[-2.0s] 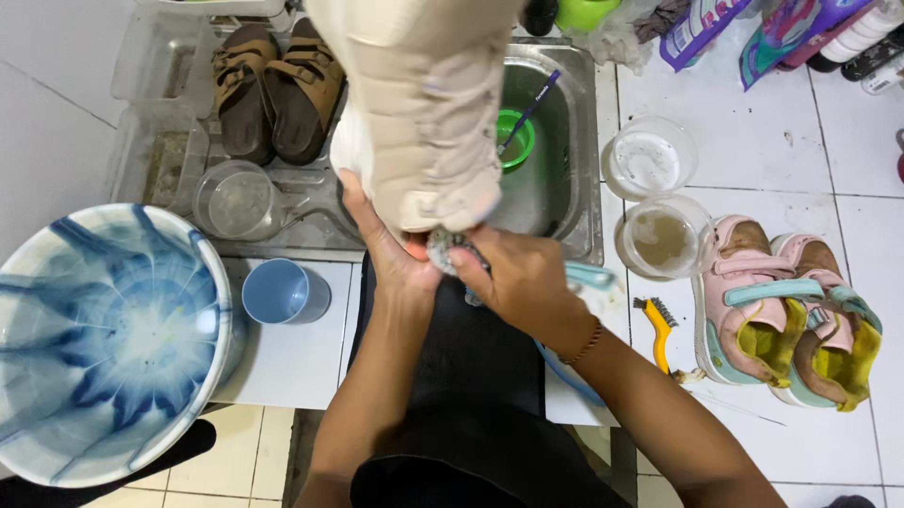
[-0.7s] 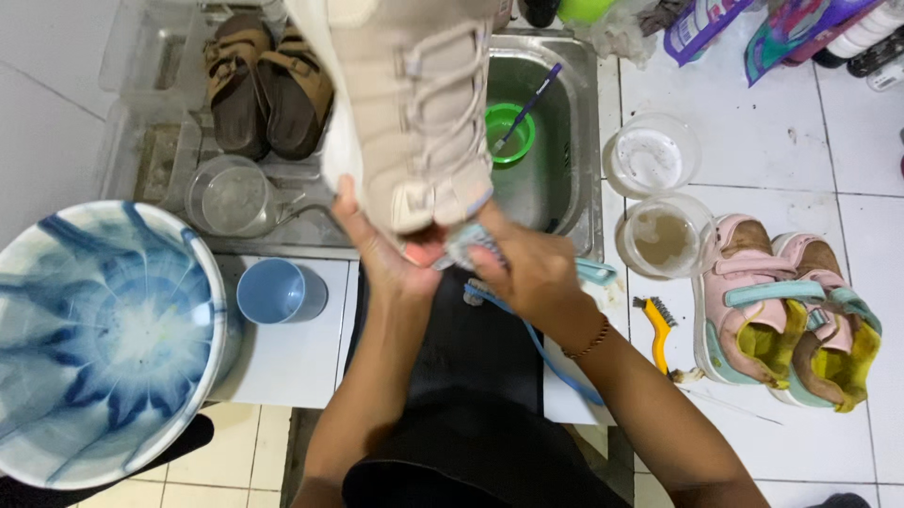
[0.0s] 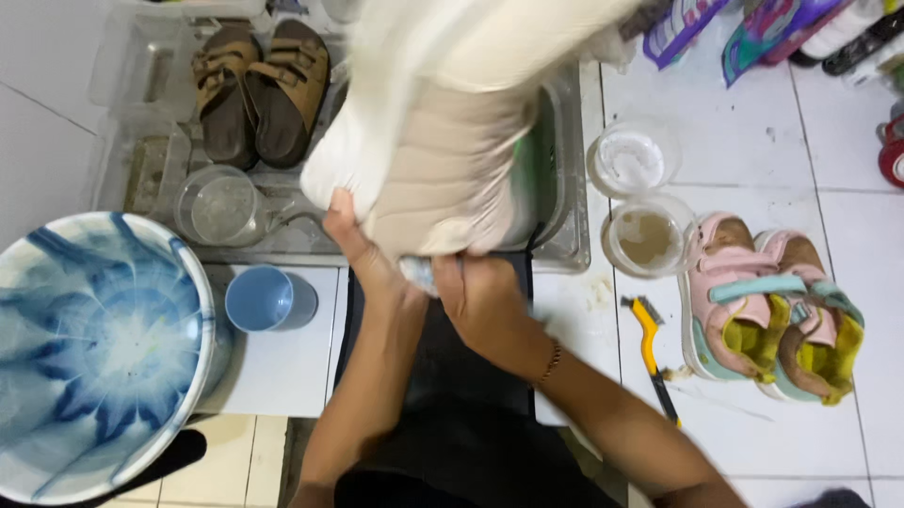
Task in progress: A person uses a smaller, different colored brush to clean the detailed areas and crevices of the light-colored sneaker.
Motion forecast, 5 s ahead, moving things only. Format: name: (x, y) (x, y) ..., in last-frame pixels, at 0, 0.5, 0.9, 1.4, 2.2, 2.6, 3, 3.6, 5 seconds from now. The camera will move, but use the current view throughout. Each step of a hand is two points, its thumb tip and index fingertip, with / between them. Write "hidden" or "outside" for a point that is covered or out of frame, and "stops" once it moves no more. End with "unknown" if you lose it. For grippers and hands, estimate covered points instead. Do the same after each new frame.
beige lace-up sneaker: (449, 99) (372, 94) (345, 86) (257, 71) (362, 81) (358, 75) (376, 83) (373, 95) (379, 81)
teal brush with fluffy white head: (452, 289) (473, 260) (458, 289) (482, 299) (473, 286) (476, 272) (498, 266) (471, 275) (495, 278)
left hand: (330, 177)/(378, 143) (313, 163)/(375, 129) (305, 173)/(356, 139) (294, 199)/(376, 152) (305, 172)/(356, 145) (325, 181)/(368, 170) (328, 166)/(377, 164) (321, 183)/(364, 163) (314, 178)/(375, 173)
right hand: (436, 258)/(453, 275) (472, 226)/(460, 225) (432, 261)/(440, 258) (453, 265)/(457, 278) (432, 259)/(453, 246) (424, 273)/(449, 259) (442, 269)/(471, 262) (392, 286)/(437, 271) (455, 283)/(455, 276)

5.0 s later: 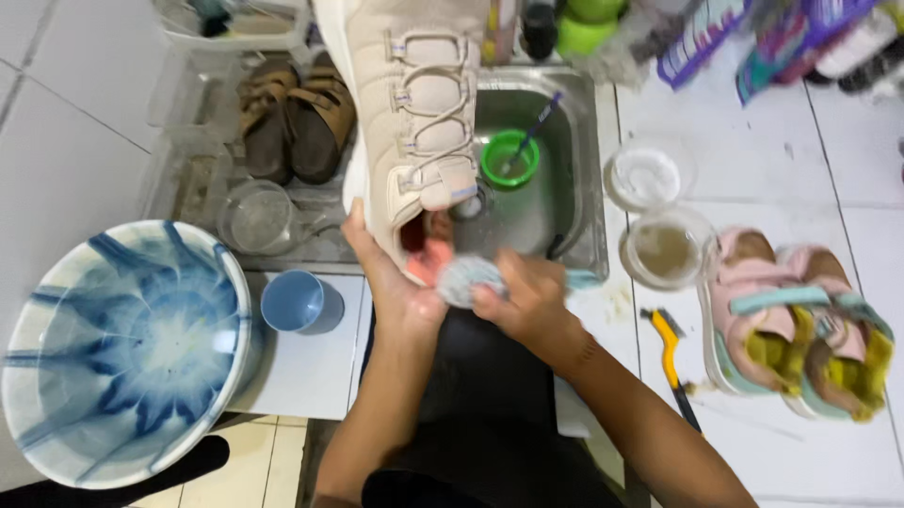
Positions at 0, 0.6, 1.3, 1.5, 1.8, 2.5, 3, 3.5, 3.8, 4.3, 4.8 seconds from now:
beige lace-up sneaker: (412, 99) (352, 113) (260, 110) (270, 105) (367, 91) (406, 104) (452, 100) (348, 85) (448, 115) stops
teal brush with fluffy white head: (516, 281) (588, 260) (679, 182) (718, 172) (562, 229) (469, 272) (460, 263) (487, 252) (481, 260) (473, 272) (466, 283)
left hand: (352, 184)/(405, 182) (346, 209)/(444, 181) (377, 159)/(412, 124) (369, 155)/(407, 122) (353, 148)/(398, 119) (336, 145)/(378, 111) (361, 139)/(390, 125) (310, 111)/(368, 75) (337, 141)/(382, 112) (361, 163)/(411, 140) (368, 163)/(409, 140)
right hand: (477, 285)/(477, 278) (579, 268)/(590, 220) (697, 204)/(674, 183) (722, 189)/(714, 142) (577, 267)/(552, 243) (481, 315)/(448, 245) (472, 300)/(440, 236) (500, 298)/(495, 241) (444, 257)/(429, 218) (452, 279)/(443, 243) (465, 312)/(442, 253)

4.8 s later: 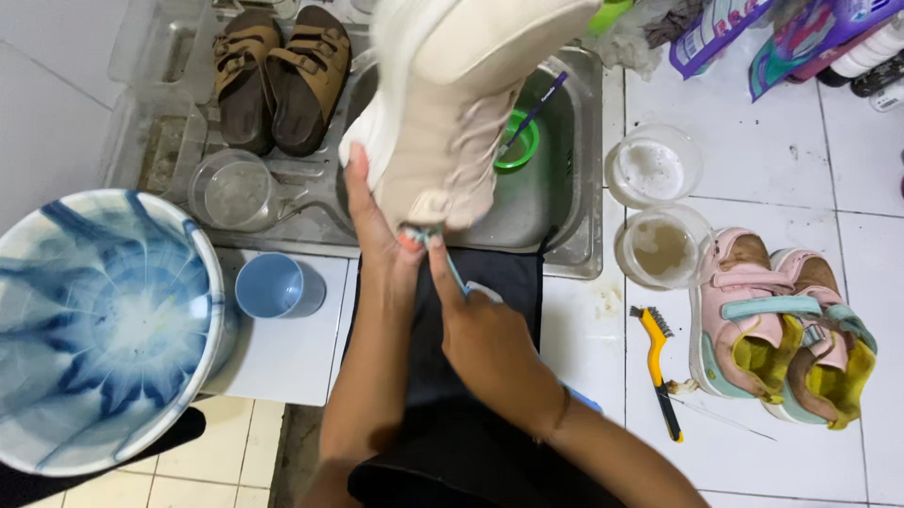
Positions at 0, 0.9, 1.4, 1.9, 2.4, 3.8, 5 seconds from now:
beige lace-up sneaker: (445, 99) (366, 95) (437, 119) (491, 123) (420, 116) (494, 130) (492, 178)
teal brush with fluffy white head: (458, 279) (457, 314) (445, 290) (433, 274) (477, 319) (515, 259) hidden
left hand: (356, 145)/(403, 119) (289, 150)/(341, 112) (326, 181)/(367, 135) (359, 157)/(350, 159) (292, 134)/(273, 137) (398, 152)/(368, 145) (440, 172)/(391, 166)
right hand: (455, 310)/(433, 247) (461, 340)/(449, 289) (448, 309)/(429, 299) (439, 312)/(431, 256) (480, 351)/(464, 307) (426, 223)/(432, 234) (445, 249)/(448, 241)

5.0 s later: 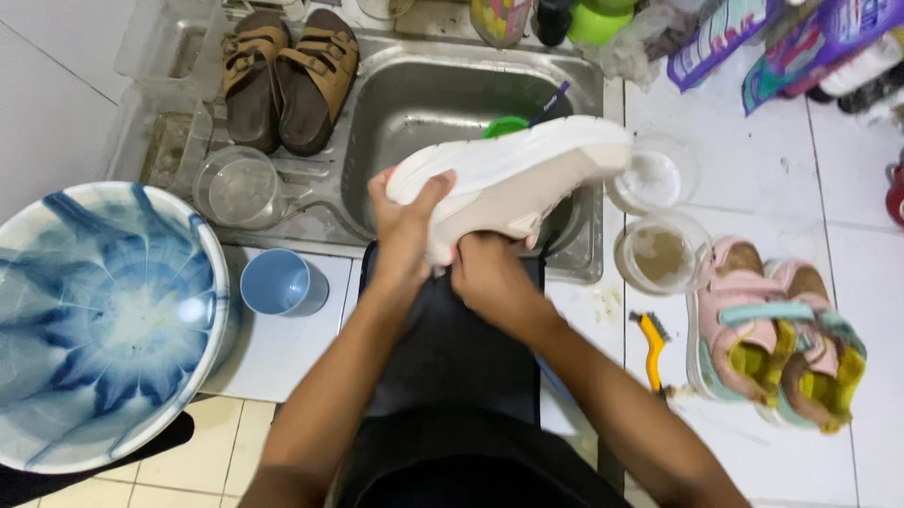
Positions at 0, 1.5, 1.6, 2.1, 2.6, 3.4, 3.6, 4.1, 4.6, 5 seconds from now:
beige lace-up sneaker: (501, 181) (404, 106) (385, 106) (311, 136) (478, 155) (545, 169) (533, 158) (517, 159) (490, 149) (410, 100)
teal brush with fluffy white head: hidden (582, 308) (585, 315) (579, 340) hidden hidden hidden hidden (469, 249) (533, 301)
left hand: (452, 173)/(402, 167) (353, 152)/(400, 142) (363, 166)/(413, 150) (382, 219)/(443, 180) (374, 168)/(425, 150) (465, 153)/(415, 139) (478, 154)/(420, 143) (466, 151)/(416, 146) (425, 147)/(385, 151) (359, 141)/(404, 142)
right hand: (452, 250)/(455, 243) (555, 272)/(549, 256) (560, 288)/(553, 266) (553, 307)/(540, 293) (488, 268)/(498, 233) (456, 229)/(447, 204) (448, 225)/(451, 207) (455, 232)/(451, 218) (444, 224)/(431, 205) (495, 271)/(490, 254)

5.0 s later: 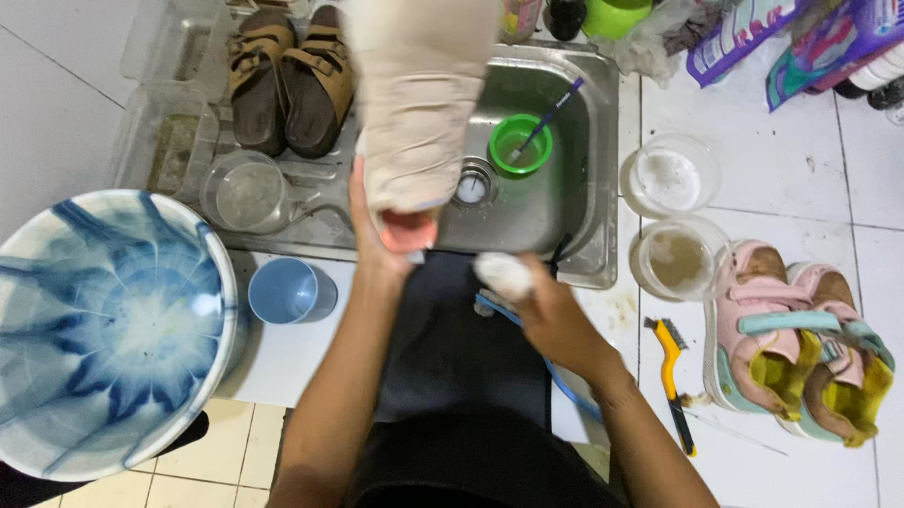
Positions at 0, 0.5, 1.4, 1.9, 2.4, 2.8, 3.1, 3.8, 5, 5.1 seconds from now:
beige lace-up sneaker: (417, 106) (380, 127) (584, 228) (545, 209) (492, 184) (527, 109) (329, 126) (374, 116) (480, 187) (478, 179)
teal brush with fluffy white head: (544, 313) (579, 358) (510, 354) (526, 345) (545, 333) (560, 323) (597, 328) (592, 331) (717, 167) (729, 180)
left hand: (365, 150)/(411, 148) (387, 196)/(438, 232) (472, 230)/(435, 178) (498, 214)/(427, 180) (508, 222)/(428, 194) (388, 169)/(434, 174) (424, 179)/(482, 167) (382, 249)/(434, 175) (403, 256)/(453, 233) (409, 250)/(455, 225)
right hand: (505, 283)/(499, 264) (548, 329)/(545, 307) (465, 297)/(482, 310) (464, 280)/(486, 310) (462, 264)/(474, 282) (553, 250)/(548, 290) (612, 268)/(585, 295) (599, 275)/(588, 291) (707, 182)/(696, 149) (716, 186)/(709, 150)

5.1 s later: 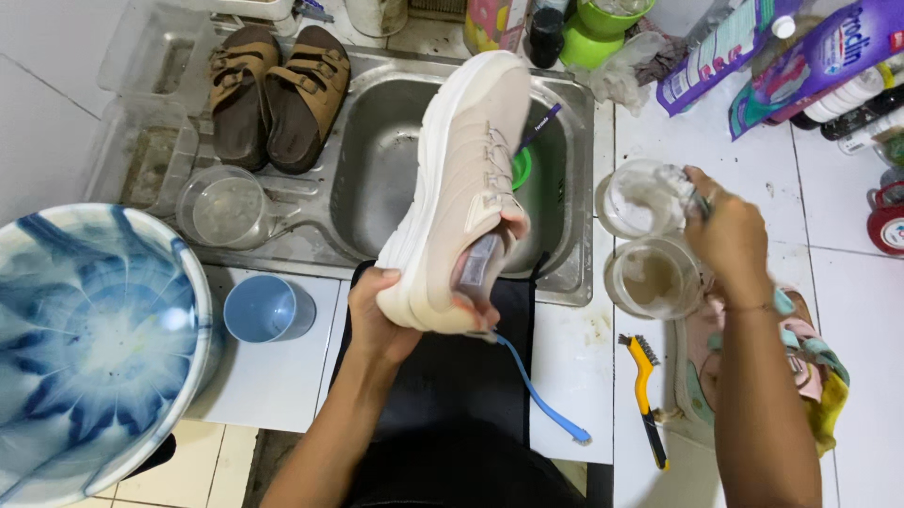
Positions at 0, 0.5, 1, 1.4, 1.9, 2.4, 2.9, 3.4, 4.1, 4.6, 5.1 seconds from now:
beige lace-up sneaker: (459, 200) (481, 203) (468, 224) (427, 188) (408, 186) (353, 238) (394, 345) (425, 356) (418, 354) (415, 354) (406, 351)
teal brush with fluffy white head: (698, 205) (591, 280) (548, 306) (529, 301) (524, 323) (546, 309) (500, 225) (470, 240) (552, 393) (508, 424) (423, 377)
blue curved long-handled brush: (525, 377) (525, 377) (525, 377) (525, 377) (525, 377) (525, 377) (525, 377) (525, 377) (533, 368) (560, 365) (560, 365)
left hand: (391, 269)/(436, 244) (426, 290)/(429, 230) (404, 280)/(409, 237) (372, 274)/(382, 219) (337, 290)/(365, 226) (451, 332)/(429, 258) (375, 322)/(375, 298) (388, 293)/(388, 272) (428, 270)/(415, 245) (399, 275)/(411, 241) (443, 355)/(401, 252)
right hand: (686, 210)/(679, 176) (531, 279)/(520, 273) (481, 302)/(492, 305) (489, 291)/(478, 262) (497, 326)/(479, 295) (512, 275)/(513, 290) (475, 251)/(514, 267) (443, 252)/(476, 254) (523, 379)/(539, 365) (494, 387)/(475, 358) (404, 359)/(389, 385)

